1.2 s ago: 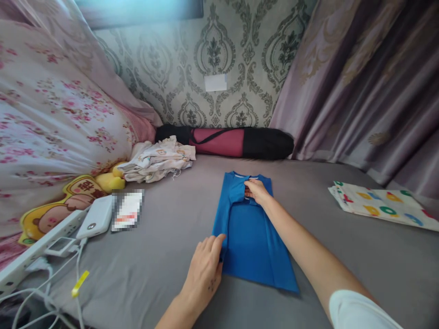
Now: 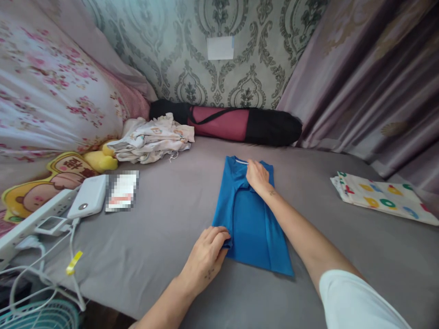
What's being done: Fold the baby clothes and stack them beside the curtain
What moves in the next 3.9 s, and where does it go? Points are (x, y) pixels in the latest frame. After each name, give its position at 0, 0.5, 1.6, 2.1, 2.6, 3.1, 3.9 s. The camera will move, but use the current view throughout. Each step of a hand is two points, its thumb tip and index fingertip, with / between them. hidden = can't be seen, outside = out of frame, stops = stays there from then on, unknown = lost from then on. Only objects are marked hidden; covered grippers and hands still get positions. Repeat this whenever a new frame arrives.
left hand: (225, 245)/(232, 240) (229, 246)/(235, 243) (229, 244)/(234, 235) (228, 244)/(234, 235) (227, 244)/(235, 239) (195, 225)/(202, 217) (218, 250)/(221, 241)
right hand: (249, 167)/(246, 164) (228, 158)/(227, 158) (247, 158)/(249, 165) (249, 167)/(252, 160) (232, 173)/(237, 165) (214, 201)/(217, 185) (250, 278)/(238, 248)

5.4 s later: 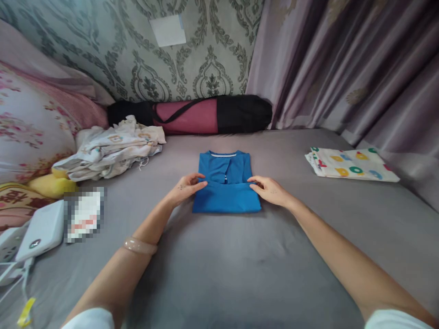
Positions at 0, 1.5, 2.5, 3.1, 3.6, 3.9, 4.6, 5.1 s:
blue baby T-shirt: (226, 185) (226, 184) (225, 184) (223, 185) (225, 185) (225, 186) (227, 184) (229, 215)
left hand: (208, 183)/(207, 180) (248, 201)/(249, 187) (193, 204)/(196, 191) (191, 205)/(193, 189) (209, 216)/(208, 197) (204, 215)/(209, 207) (193, 206)/(207, 198) (182, 246)/(203, 237)
right hand: (252, 185)/(245, 181) (266, 202)/(264, 197) (211, 208)/(208, 189) (198, 204)/(194, 189) (241, 197)/(236, 184) (253, 217)/(244, 206) (262, 205)/(245, 195) (286, 245)/(256, 230)

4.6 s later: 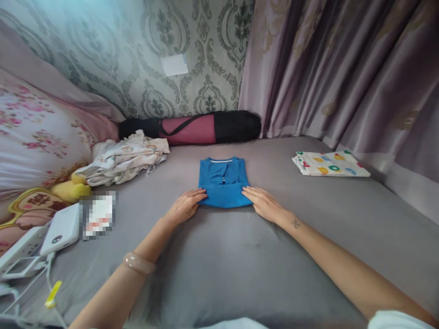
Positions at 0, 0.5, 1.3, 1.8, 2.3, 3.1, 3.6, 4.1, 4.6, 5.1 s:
blue baby T-shirt: (224, 184) (226, 209) (228, 203) (227, 203) (226, 203) (225, 201) (227, 203) (220, 203) stops
left hand: (196, 203)/(208, 197) (188, 234)/(205, 227) (202, 194)/(201, 199) (201, 192)/(199, 190) (199, 190)/(198, 188) (218, 199)/(218, 189) (220, 203)/(209, 187) (187, 200)/(182, 191) (185, 203)/(179, 194) (185, 203)/(179, 194)
right hand: (255, 200)/(240, 193) (275, 230)/(249, 219) (253, 193)/(252, 198) (249, 189)/(251, 192) (251, 189)/(252, 194) (231, 198)/(227, 189) (234, 200)/(237, 187) (235, 196)/(237, 183) (217, 197)/(219, 183) (200, 202)/(203, 188)

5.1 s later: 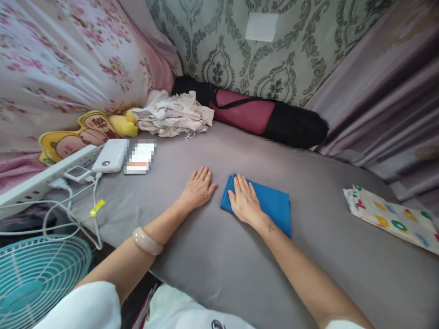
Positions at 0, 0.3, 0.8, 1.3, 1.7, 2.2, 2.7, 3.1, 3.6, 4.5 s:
blue baby T-shirt: (259, 203) (259, 203) (259, 203) (259, 203) (259, 203) (259, 203) (262, 206) (260, 207) (271, 209) (295, 216)
right hand: (232, 190)/(238, 177) (223, 186)/(229, 174) (235, 189)/(240, 174) (263, 201)/(269, 189) (274, 206)/(281, 195) (254, 202)/(256, 185) (242, 199)/(239, 186) (298, 218)/(295, 228) (276, 222)/(254, 239) (324, 216)/(311, 206)

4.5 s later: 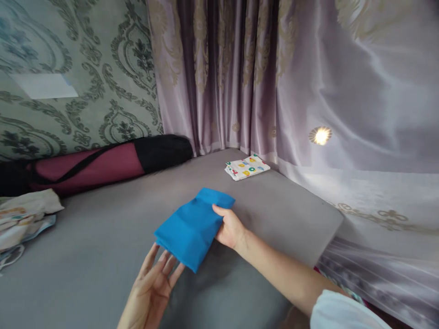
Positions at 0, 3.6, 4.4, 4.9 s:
blue baby T-shirt: (194, 227) (246, 160) (247, 153) (223, 185)
right hand: (212, 205)/(203, 205) (250, 162)/(251, 161) (228, 168)/(229, 164) (228, 168)/(228, 163)

